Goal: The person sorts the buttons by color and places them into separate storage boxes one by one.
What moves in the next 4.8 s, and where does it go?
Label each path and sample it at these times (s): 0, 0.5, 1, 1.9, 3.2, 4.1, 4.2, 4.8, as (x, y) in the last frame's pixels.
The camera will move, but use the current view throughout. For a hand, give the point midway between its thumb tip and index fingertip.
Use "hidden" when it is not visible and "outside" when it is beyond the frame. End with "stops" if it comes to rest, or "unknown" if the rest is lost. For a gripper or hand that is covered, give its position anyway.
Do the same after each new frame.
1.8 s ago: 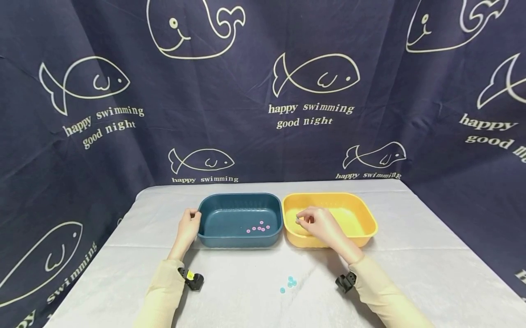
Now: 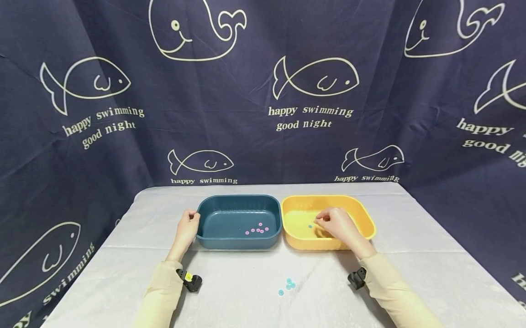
right hand: (322, 221) (324, 221) (322, 221) (297, 231) (281, 271) (284, 290) (284, 292) (287, 297)

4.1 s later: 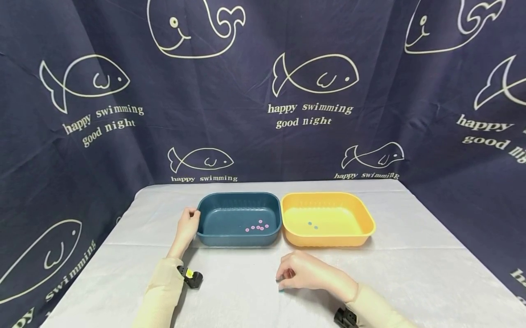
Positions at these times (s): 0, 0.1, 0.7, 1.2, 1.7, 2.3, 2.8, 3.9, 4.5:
small blue button: (281, 290) (281, 290) (281, 290) (280, 289) (278, 278) (284, 254) (288, 236) (306, 217) (314, 216)
right hand: (284, 286) (284, 288) (286, 294) (285, 292) (282, 281) (289, 257) (294, 238) (311, 219) (318, 218)

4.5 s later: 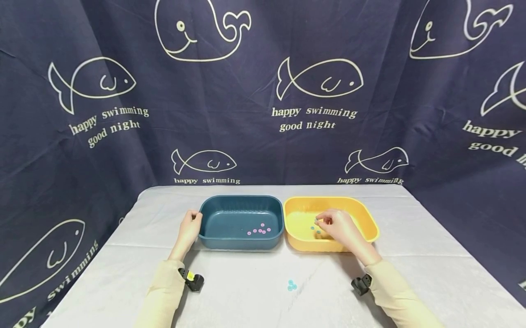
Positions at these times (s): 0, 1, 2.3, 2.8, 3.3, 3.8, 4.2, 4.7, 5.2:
small blue button: (316, 220) (327, 222) (325, 233) stops
right hand: (321, 222) (333, 221) (324, 223) (311, 229) (303, 239) (298, 247) (296, 256) (294, 264) (294, 271)

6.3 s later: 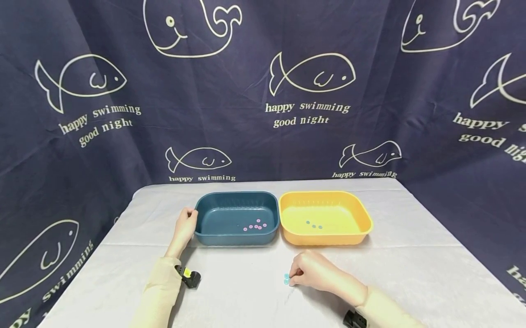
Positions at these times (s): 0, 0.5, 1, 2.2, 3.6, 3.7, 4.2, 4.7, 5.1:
small blue button: (291, 282) (290, 281) (289, 279) (286, 262) (293, 233) (294, 231) (299, 224) (304, 221) (307, 219)
right hand: (294, 284) (295, 284) (295, 282) (293, 264) (299, 235) (300, 233) (306, 226) (310, 223) (314, 221)

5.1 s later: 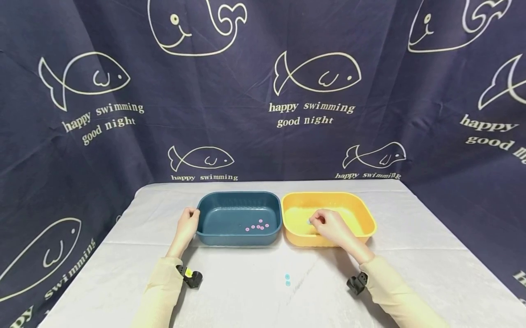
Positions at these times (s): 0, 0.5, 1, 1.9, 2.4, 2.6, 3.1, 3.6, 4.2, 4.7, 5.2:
small blue button: (311, 220) (319, 218) (327, 216) (336, 215) (334, 217) (330, 230) stops
right hand: (317, 222) (326, 219) (333, 218) (343, 217) (342, 217) (342, 218) (342, 217) (338, 218) (322, 223) (310, 230) (302, 239)

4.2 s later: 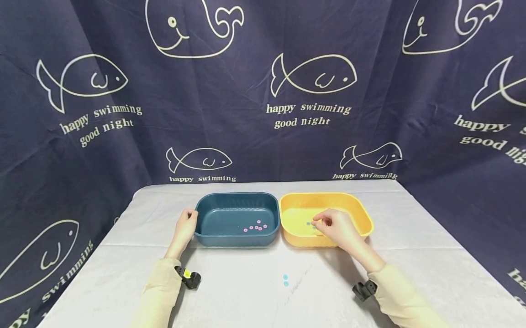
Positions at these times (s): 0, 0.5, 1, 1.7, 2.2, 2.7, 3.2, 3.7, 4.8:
right hand: (319, 223) (308, 230) (300, 239) (291, 255) (290, 264) (290, 270) (292, 276) (290, 281) (288, 272)

